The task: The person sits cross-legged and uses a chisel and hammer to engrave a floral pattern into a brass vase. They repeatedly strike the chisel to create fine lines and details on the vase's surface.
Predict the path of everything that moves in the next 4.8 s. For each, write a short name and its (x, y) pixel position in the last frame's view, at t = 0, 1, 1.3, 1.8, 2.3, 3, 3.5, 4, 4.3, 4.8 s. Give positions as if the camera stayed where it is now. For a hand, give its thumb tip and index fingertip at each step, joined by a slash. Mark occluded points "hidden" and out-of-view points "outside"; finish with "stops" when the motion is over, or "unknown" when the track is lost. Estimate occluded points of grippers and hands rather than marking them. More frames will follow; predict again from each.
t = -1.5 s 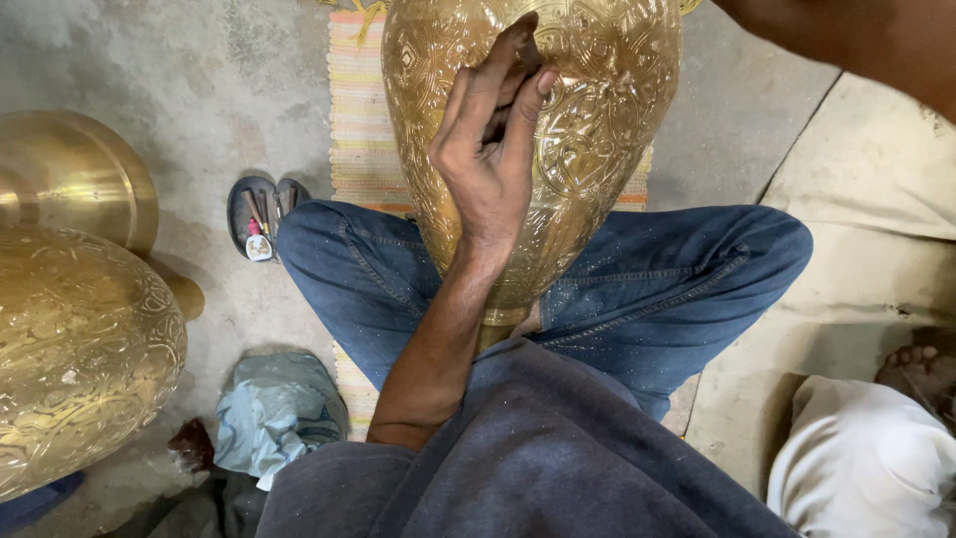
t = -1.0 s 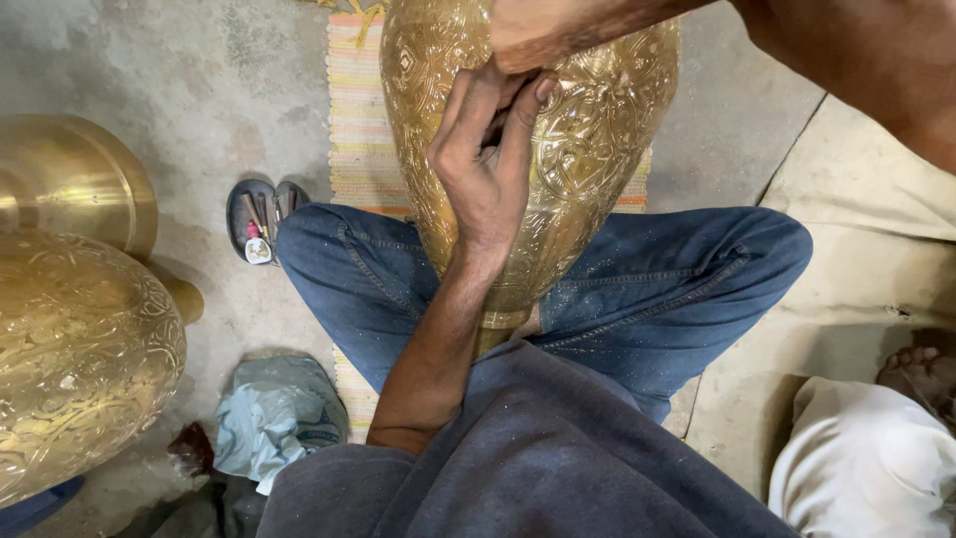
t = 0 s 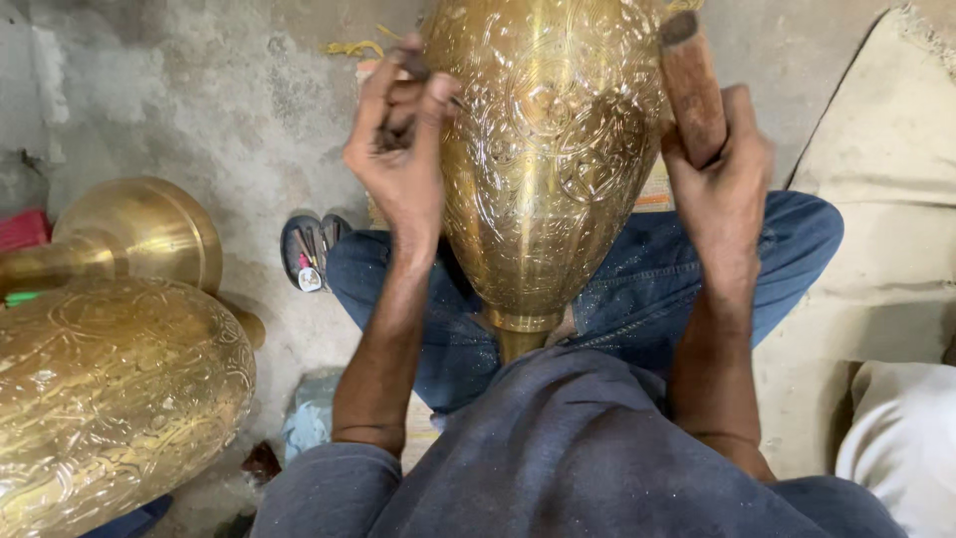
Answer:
small metal chisel: (423, 76) (581, 82) (582, 85) (580, 84) (581, 86) (580, 87) (578, 88) (581, 86) stops
wooden mallet stick: (696, 102) (766, 65) (742, 70) (671, 75) (668, 73) (670, 73) (671, 73) (674, 73) (687, 71) (690, 72)
left hand: (446, 90)/(418, 52) (571, 112)/(585, 63) stops
right hand: (670, 124)/(701, 120) (708, 98)/(735, 47) (709, 101)/(729, 54) (697, 102)/(724, 78) (699, 106)/(723, 92) (712, 103)/(724, 87) (708, 95)/(727, 87) (711, 99)/(726, 92) (732, 105)/(744, 98) (714, 109)/(722, 99)

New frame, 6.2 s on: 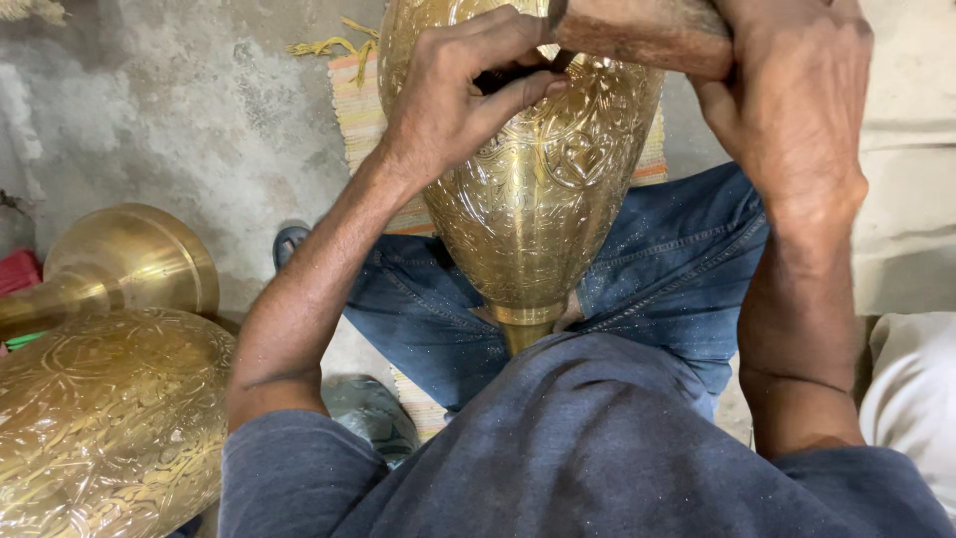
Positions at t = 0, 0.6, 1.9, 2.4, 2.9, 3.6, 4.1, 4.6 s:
wooden mallet stick: (654, 33) (747, 26) (834, 11) (654, 28) (681, 30) (760, 35) (768, 42) (677, 28)
right hand: (705, 55)/(723, 34) (716, 64)/(722, 38) (770, 14)/(779, 26) (722, 63)/(736, 40) (699, 68)/(724, 51) (710, 61)/(741, 58) (707, 61)/(742, 71) (712, 85)/(716, 82)

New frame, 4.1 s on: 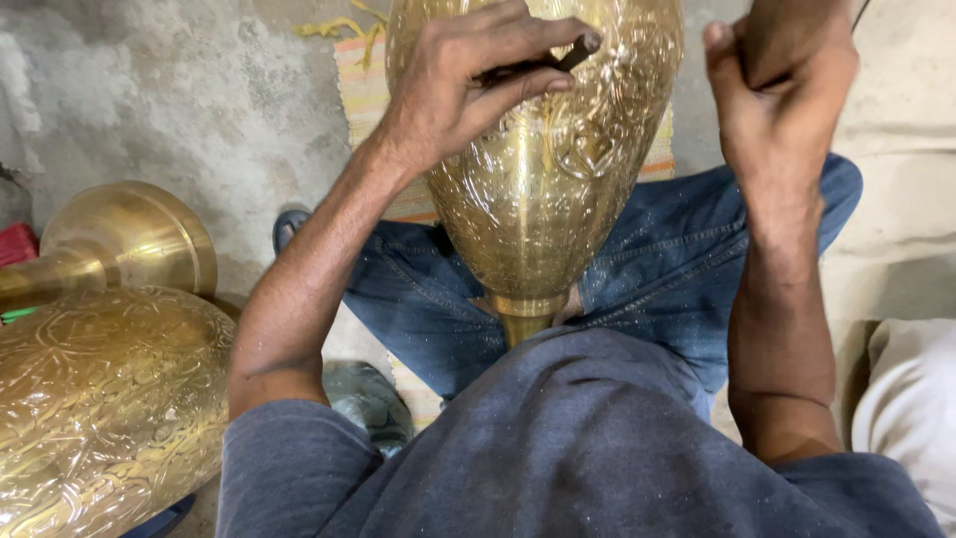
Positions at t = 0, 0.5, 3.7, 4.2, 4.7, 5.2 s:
small metal chisel: (577, 54) (578, 52) (551, 23) (548, 13) (551, 14) (555, 19)
wooden mallet stick: (784, 37) (691, 20) outside (748, 6) hidden hidden
left hand: (556, 87)/(571, 29) (556, 83)/(575, 30) (552, 52)/outside (553, 49)/outside (553, 55)/outside (552, 57)/(540, 2)
right hand: (721, 55)/(756, 66) (725, 79)/(729, 76) (745, 2)/outside (732, 1)/outside (729, 11)/(761, 6) (745, 12)/(769, 0)

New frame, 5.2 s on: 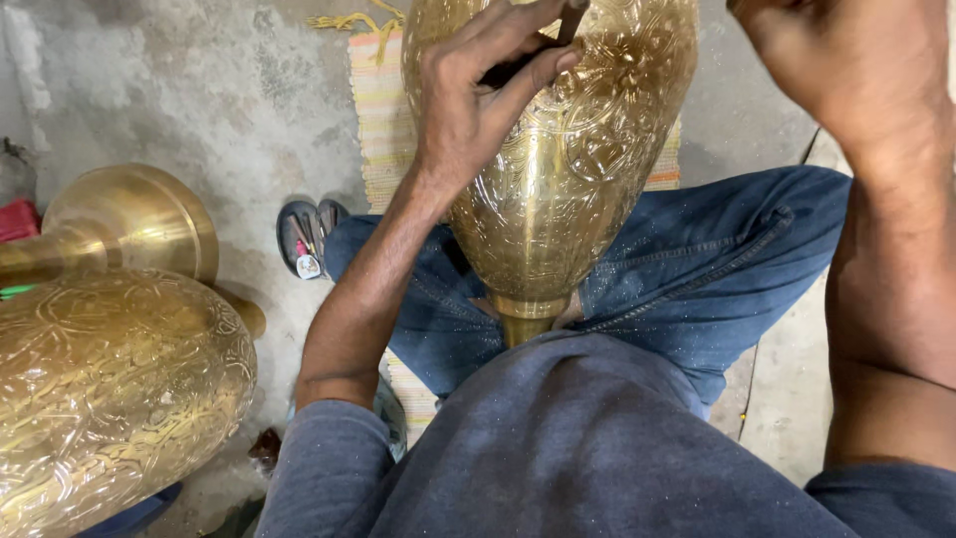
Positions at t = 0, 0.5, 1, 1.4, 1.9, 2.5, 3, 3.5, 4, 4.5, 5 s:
wooden mallet stick: hidden hidden (682, 5) (712, 32) (746, 64) (773, 15) (807, 16) (799, 21) (804, 28) stops
right hand: (758, 28)/(781, 18) (764, 22)/(788, 20) outside/(784, 4) outside/(796, 24) (768, 25)/(781, 36) (778, 33)/(792, 41) (769, 40)/(786, 39) (756, 52)/(771, 47) (757, 59)/(771, 46) (765, 57)/(780, 53) (735, 45)/(745, 53)

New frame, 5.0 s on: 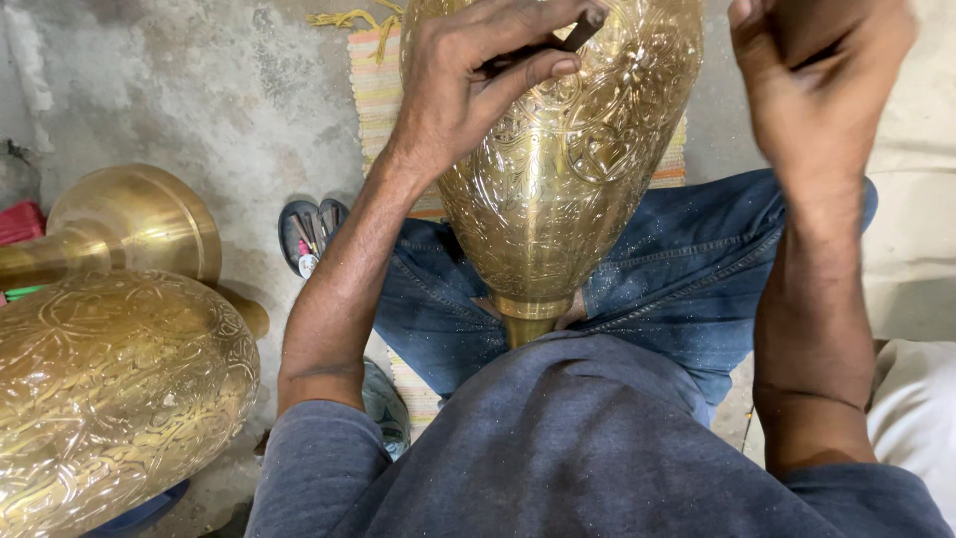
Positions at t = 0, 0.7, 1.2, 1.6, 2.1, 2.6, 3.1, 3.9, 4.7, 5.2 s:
small metal chisel: (583, 33) (585, 39) (587, 41) (576, 52) (388, 46) (384, 81) (578, 16) (602, 22) (609, 18) (614, 17)
wooden mallet stick: (814, 25) (742, 19) (788, 35) (687, 67) (722, 72) (702, 96) (723, 35) (742, 1) (784, 38) (797, 36)
left hand: (566, 65)/(571, 3) (567, 70)/(578, 8) (565, 72)/(580, 12) (564, 75)/(577, 17) (405, 16)/outside (402, 70)/(407, 46) (580, 50)/outside (591, 62)/(609, 5) (597, 60)/(613, 4) (596, 56)/outside
right hand: (744, 38)/(755, 46) (754, 76)/(753, 34) (736, 62)/(752, 55) (739, 65)/(749, 61) (675, 92)/(725, 42) (676, 76)/(672, 58) (678, 69)/(721, 58) (761, 33)/outside (732, 45)/(750, 67) (742, 65)/(763, 32)

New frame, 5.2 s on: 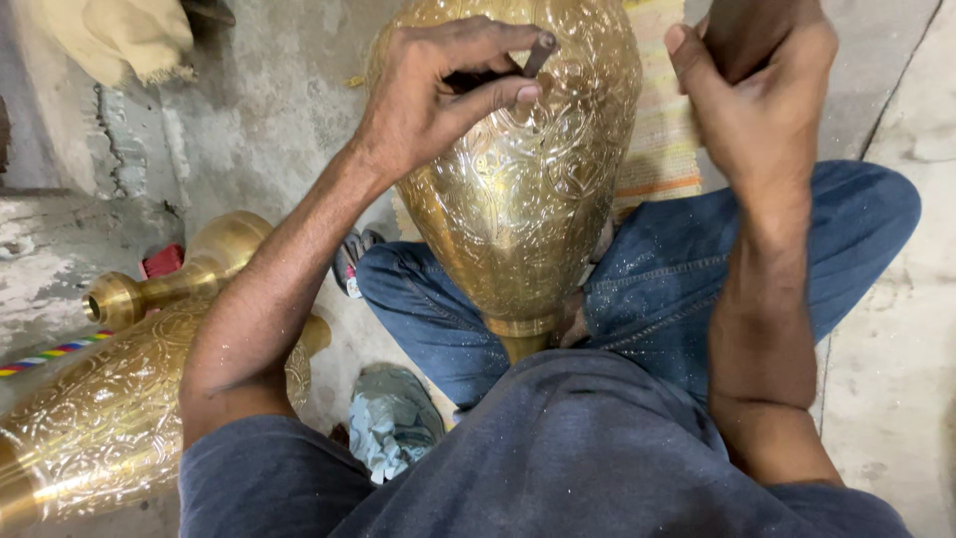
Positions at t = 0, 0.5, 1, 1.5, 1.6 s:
wooden mallet stick: (750, 36) (746, 37) (754, 41) (738, 43) (657, 35)
right hand: (699, 73)/(707, 39) (682, 55)/(699, 67) (697, 58)/(709, 65) (687, 61)/(701, 78) (687, 80)/(697, 72)

